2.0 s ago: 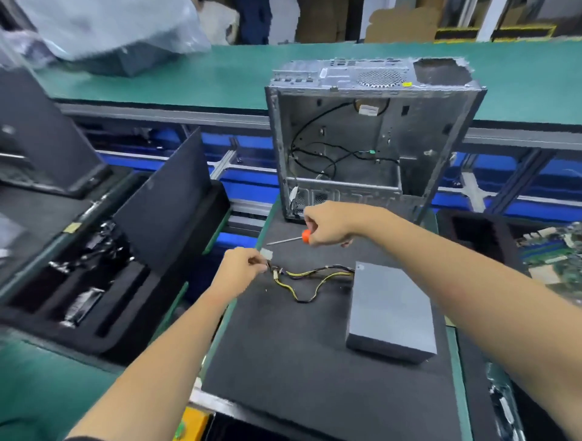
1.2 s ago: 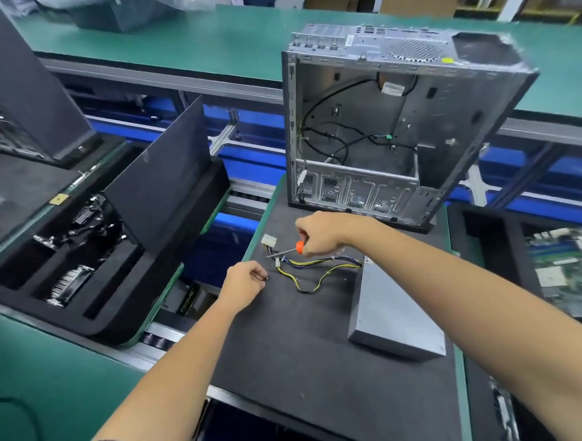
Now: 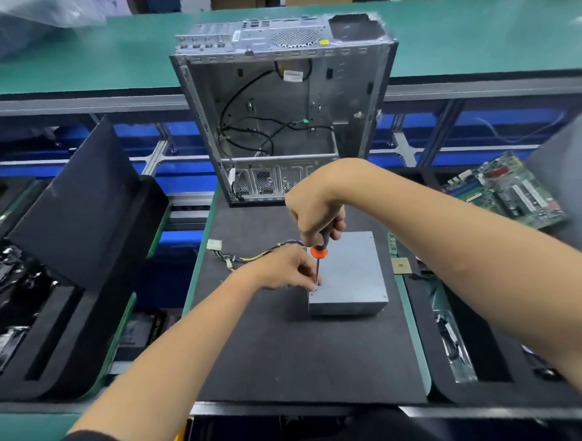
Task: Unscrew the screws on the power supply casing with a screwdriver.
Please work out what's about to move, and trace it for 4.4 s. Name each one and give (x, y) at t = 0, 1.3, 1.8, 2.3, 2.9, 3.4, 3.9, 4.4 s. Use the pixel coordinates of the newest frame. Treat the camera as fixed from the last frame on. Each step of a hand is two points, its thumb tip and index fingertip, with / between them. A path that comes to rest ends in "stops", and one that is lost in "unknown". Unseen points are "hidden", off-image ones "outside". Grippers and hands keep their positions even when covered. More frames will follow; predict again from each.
orange and black screwdriver: (319, 249) hidden (320, 270) (315, 274) (316, 272) (316, 270) stops
left hand: (315, 287)/(312, 287) (304, 297)/(307, 293) (309, 299)/(308, 298) (301, 299)/(308, 301) (303, 295)/(304, 298) (304, 294)/(306, 298) stops

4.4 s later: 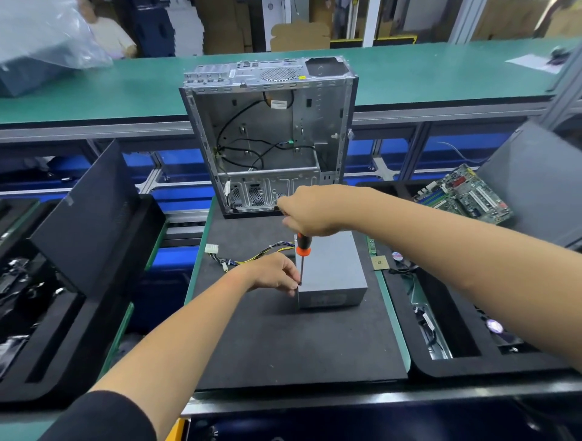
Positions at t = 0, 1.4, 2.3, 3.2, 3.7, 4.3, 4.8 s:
right hand: (286, 217)/(294, 216) (295, 238)/(285, 227) (294, 235)/(283, 220) (307, 236)/(290, 233) (292, 241)/(299, 230) (287, 220)/(303, 225) (302, 234)/(291, 232)

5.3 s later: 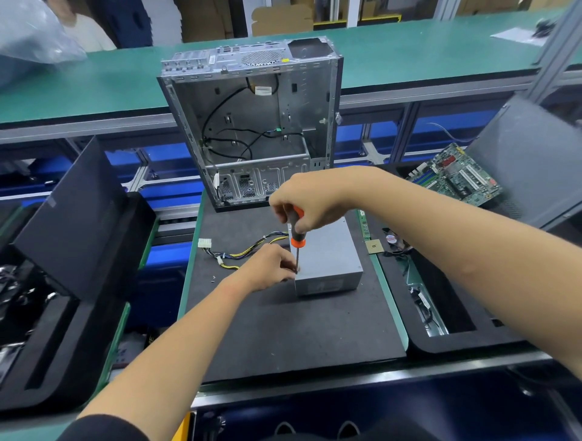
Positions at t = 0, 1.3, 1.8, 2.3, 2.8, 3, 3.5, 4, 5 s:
orange and black screwdriver: (297, 239) (304, 240) (315, 219) (294, 232) (295, 246) (297, 246) (273, 247) (250, 255) (344, 215)
small silver screw: (296, 275) (296, 272) hidden hidden hidden hidden hidden (209, 281) (213, 280)
left hand: (292, 276)/(294, 277) (293, 270)/(284, 272) (285, 268)/(285, 270) (281, 272)/(288, 274) (291, 263)/(286, 272) (281, 266)/(276, 276) (203, 280)/(209, 281) (204, 281)/(208, 282) (332, 244)/(340, 243)
right hand: (296, 225)/(288, 219) (296, 222)/(304, 212) (312, 202)/(324, 201) (293, 230)/(302, 221) (299, 247)/(309, 243) (312, 249)/(310, 244) (278, 253)/(287, 248) (254, 262)/(263, 255) (338, 202)/(348, 198)

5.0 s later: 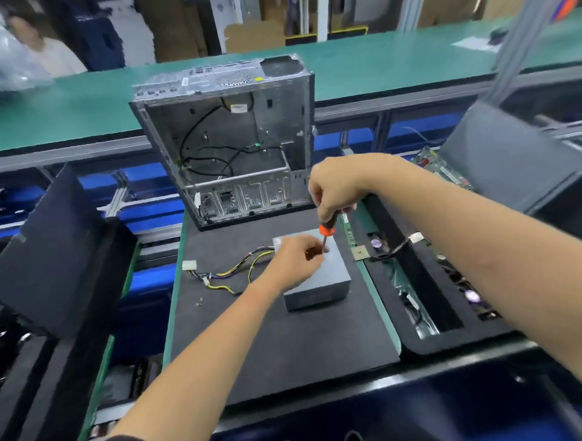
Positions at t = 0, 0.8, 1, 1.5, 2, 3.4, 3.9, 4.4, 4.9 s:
orange and black screwdriver: (327, 227) (356, 237) stops
left hand: (318, 256)/(326, 255) (342, 269)/(347, 270) (344, 270)/(349, 271) (339, 273)/(345, 272) (346, 275)/(347, 275) (346, 276)/(348, 274) (342, 272)/(346, 270) stops
right hand: (320, 215)/(329, 210) (348, 222)/(364, 219) (349, 222)/(365, 218) (353, 235)/(357, 225) (351, 223)/(361, 224) (350, 225)/(361, 221) (352, 226)/(363, 223) stops

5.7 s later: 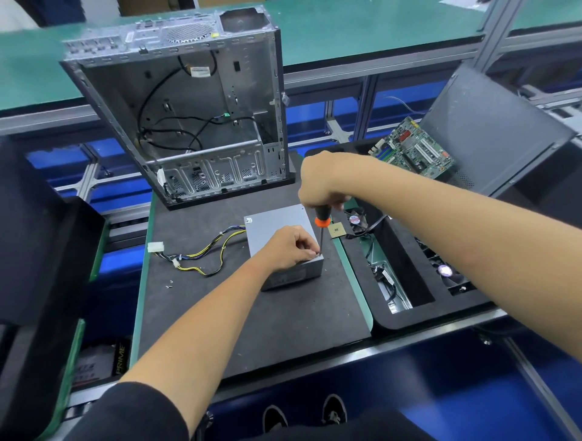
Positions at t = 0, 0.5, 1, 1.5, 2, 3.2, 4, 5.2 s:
right hand: (314, 192)/(322, 199) (328, 216)/(322, 208) (312, 211)/(314, 209) (313, 212)/(324, 212) (322, 211)/(326, 211) (310, 190)/(321, 198) (331, 214)/(319, 211) (325, 222)/(318, 222)

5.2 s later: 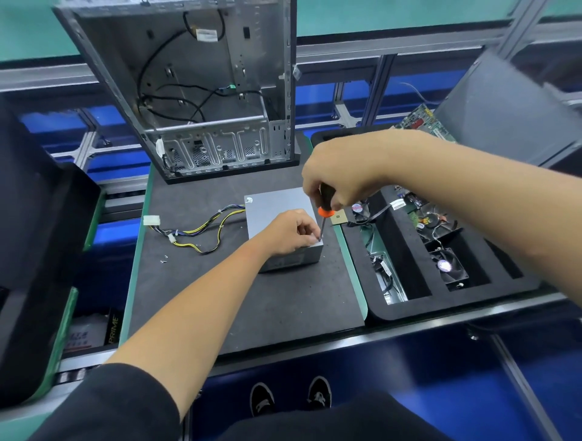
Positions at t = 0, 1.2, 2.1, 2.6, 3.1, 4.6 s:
right hand: (330, 206)/(323, 205) (307, 183)/(325, 179) (303, 175)/(327, 176) (312, 173)/(325, 175) (326, 196)/(317, 186) (311, 172)/(331, 174)

